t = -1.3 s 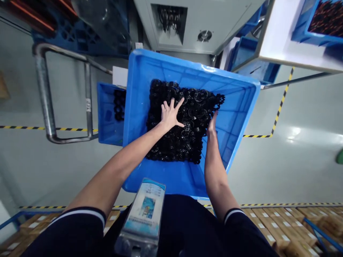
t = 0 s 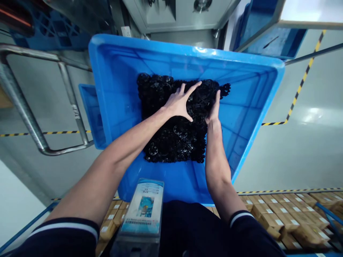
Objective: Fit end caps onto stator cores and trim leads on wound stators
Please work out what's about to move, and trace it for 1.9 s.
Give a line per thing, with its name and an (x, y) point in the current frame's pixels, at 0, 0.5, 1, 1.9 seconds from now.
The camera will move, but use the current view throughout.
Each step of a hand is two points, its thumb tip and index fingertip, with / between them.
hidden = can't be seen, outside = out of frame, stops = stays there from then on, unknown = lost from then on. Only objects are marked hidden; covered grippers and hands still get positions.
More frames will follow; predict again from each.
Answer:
bunch of black plastic end caps: (200, 104) (197, 110) (207, 138) (124, 115)
left hand: (189, 121)/(198, 82) (189, 124)/(195, 93) (196, 149)/(210, 123) (115, 136)/(94, 98)

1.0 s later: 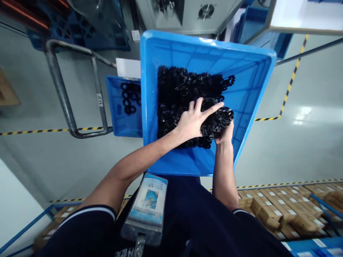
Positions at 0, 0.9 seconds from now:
bunch of black plastic end caps: (215, 120) (145, 102)
left hand: (207, 128)/(220, 104) (137, 120)/(124, 85)
right hand: (228, 110)/(219, 107) (141, 85)/(145, 84)

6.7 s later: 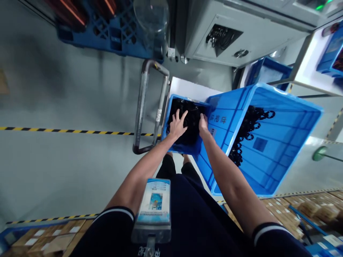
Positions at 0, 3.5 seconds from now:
left hand: (186, 128)/(187, 112) (217, 167)/(210, 144)

